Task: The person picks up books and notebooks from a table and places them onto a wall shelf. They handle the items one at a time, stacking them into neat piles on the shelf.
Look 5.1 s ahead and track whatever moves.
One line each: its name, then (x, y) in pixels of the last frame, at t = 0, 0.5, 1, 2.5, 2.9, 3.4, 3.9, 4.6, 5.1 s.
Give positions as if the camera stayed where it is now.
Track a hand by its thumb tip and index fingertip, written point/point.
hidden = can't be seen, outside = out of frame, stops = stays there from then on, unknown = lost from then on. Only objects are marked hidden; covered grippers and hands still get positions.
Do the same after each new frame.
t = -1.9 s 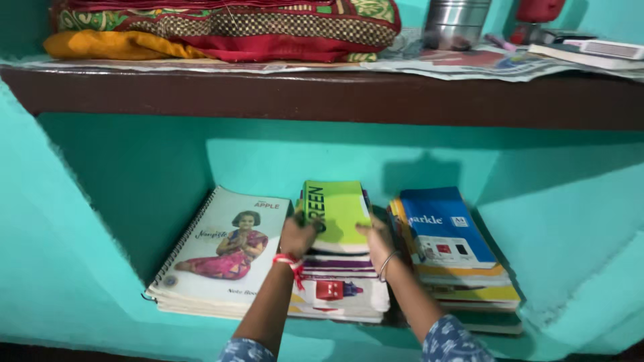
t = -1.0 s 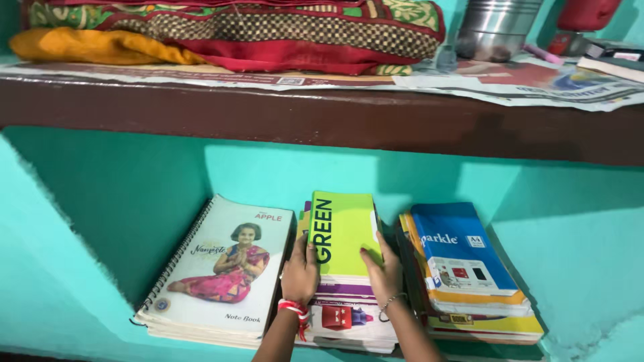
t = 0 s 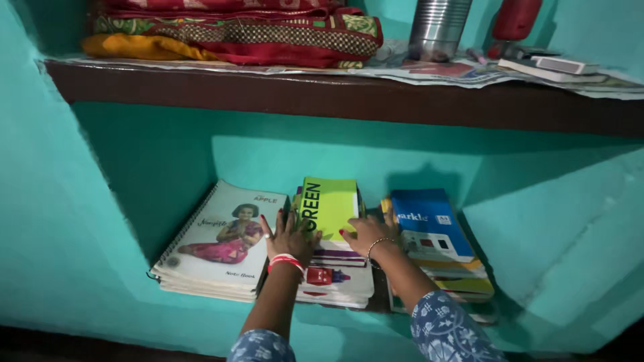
left hand: (319, 231)/(305, 214) (308, 199)/(290, 175) (367, 216)/(347, 188) outside outside outside outside outside outside
right hand: (344, 235)/(351, 224) (405, 213)/(419, 192) (539, 262)/(562, 239) unknown

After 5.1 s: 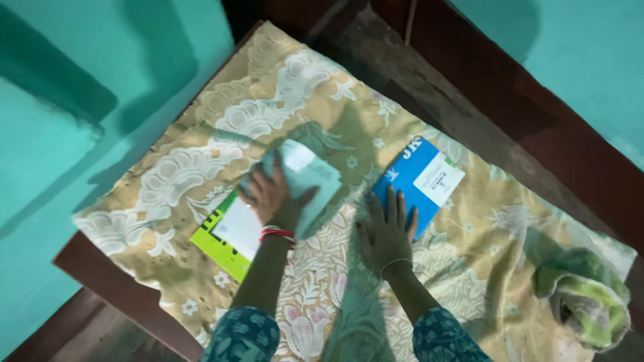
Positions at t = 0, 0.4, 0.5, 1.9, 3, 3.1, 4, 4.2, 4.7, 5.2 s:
white handwritten paper booklet: (280, 201) (317, 213) (312, 220) hidden hidden hidden hidden hidden hidden hidden
left hand: (321, 190)/(271, 151) (327, 185)/(301, 173) (314, 192)/(299, 177) unknown

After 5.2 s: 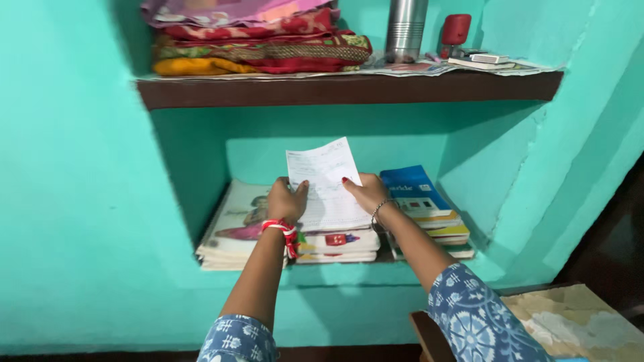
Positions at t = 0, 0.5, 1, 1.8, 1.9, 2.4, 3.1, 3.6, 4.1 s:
white handwritten paper booklet: (326, 187) (337, 180) (332, 189) (333, 192) (334, 192) (335, 183) (336, 196) stops
left hand: (306, 182)/(288, 182) (320, 180)/(308, 181) (319, 192)/(311, 187) (313, 196)/(310, 188) (314, 196)/(310, 188) (323, 189)/(319, 192) (322, 196)/(307, 182) (338, 172)/(321, 152) (409, 194)/(392, 166)
right hand: (343, 180)/(345, 186) (351, 183)/(354, 191) (348, 201)/(356, 191) (346, 207)/(355, 195) (346, 206)/(356, 194) (348, 199)/(349, 190) (357, 191)/(367, 178) (417, 178)/(430, 163) (526, 216)/(549, 200)

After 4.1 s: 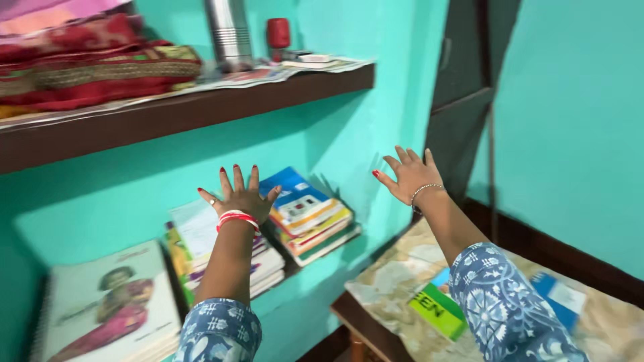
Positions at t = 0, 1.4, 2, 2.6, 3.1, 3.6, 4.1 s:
small blue JK notebook: (556, 301) (556, 301) (557, 329) (562, 335) (566, 341) (587, 303) (616, 250)
left hand: (279, 189)/(254, 166) (521, 248)/(501, 229) (532, 318)/(522, 312) (544, 326)/(531, 328) (547, 330)/(535, 325) (568, 292)/(550, 291) (598, 242)/(575, 243)
right hand: (378, 174)/(388, 155) (617, 289)/(628, 282) (569, 352)/(584, 348) (586, 346)/(584, 349) (588, 344)/(582, 359) (604, 304)/(598, 315) (631, 253)/(621, 261)

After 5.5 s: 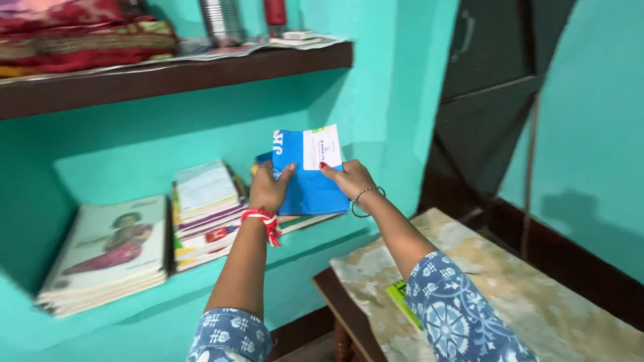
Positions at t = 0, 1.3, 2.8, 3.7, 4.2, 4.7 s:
small blue JK notebook: (308, 171) (201, 170) (200, 174) (199, 173) (204, 175) (204, 175)
left hand: (294, 165)/(278, 168) (184, 166)/(169, 173) (204, 182)/(181, 177) (207, 184)/(198, 185) (211, 189)/(199, 172) (247, 171)/(232, 150)
right hand: (322, 167)/(331, 183) (206, 163)/(214, 171) (210, 180)/(220, 173) (209, 184)/(211, 178) (252, 188)/(257, 164) (317, 175)/(320, 153)

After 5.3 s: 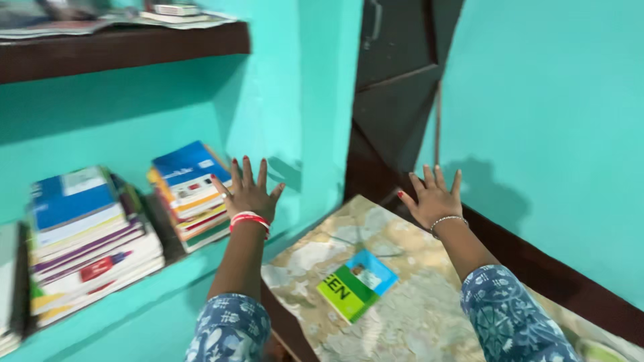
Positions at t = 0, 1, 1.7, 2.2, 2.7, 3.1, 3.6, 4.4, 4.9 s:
blue and green notebook with name sticker: (357, 286) (362, 296) (372, 273) (371, 266) (375, 263) (374, 232) (360, 209) (226, 203) (194, 197)
left hand: (282, 186)/(262, 159) (343, 285)/(334, 284) (362, 261)/(358, 262) (359, 258)/(359, 260) (360, 257)/(357, 261) (366, 228)/(352, 230) (348, 205)/(328, 208) (212, 216)/(205, 218) (176, 209)/(164, 207)
right hand: (401, 194)/(413, 172) (378, 291)/(389, 301) (384, 275)/(396, 275) (387, 266)/(386, 260) (386, 260)/(384, 270) (386, 231)/(384, 238) (373, 204)/(369, 212) (243, 193)/(247, 201) (216, 197)/(216, 200)

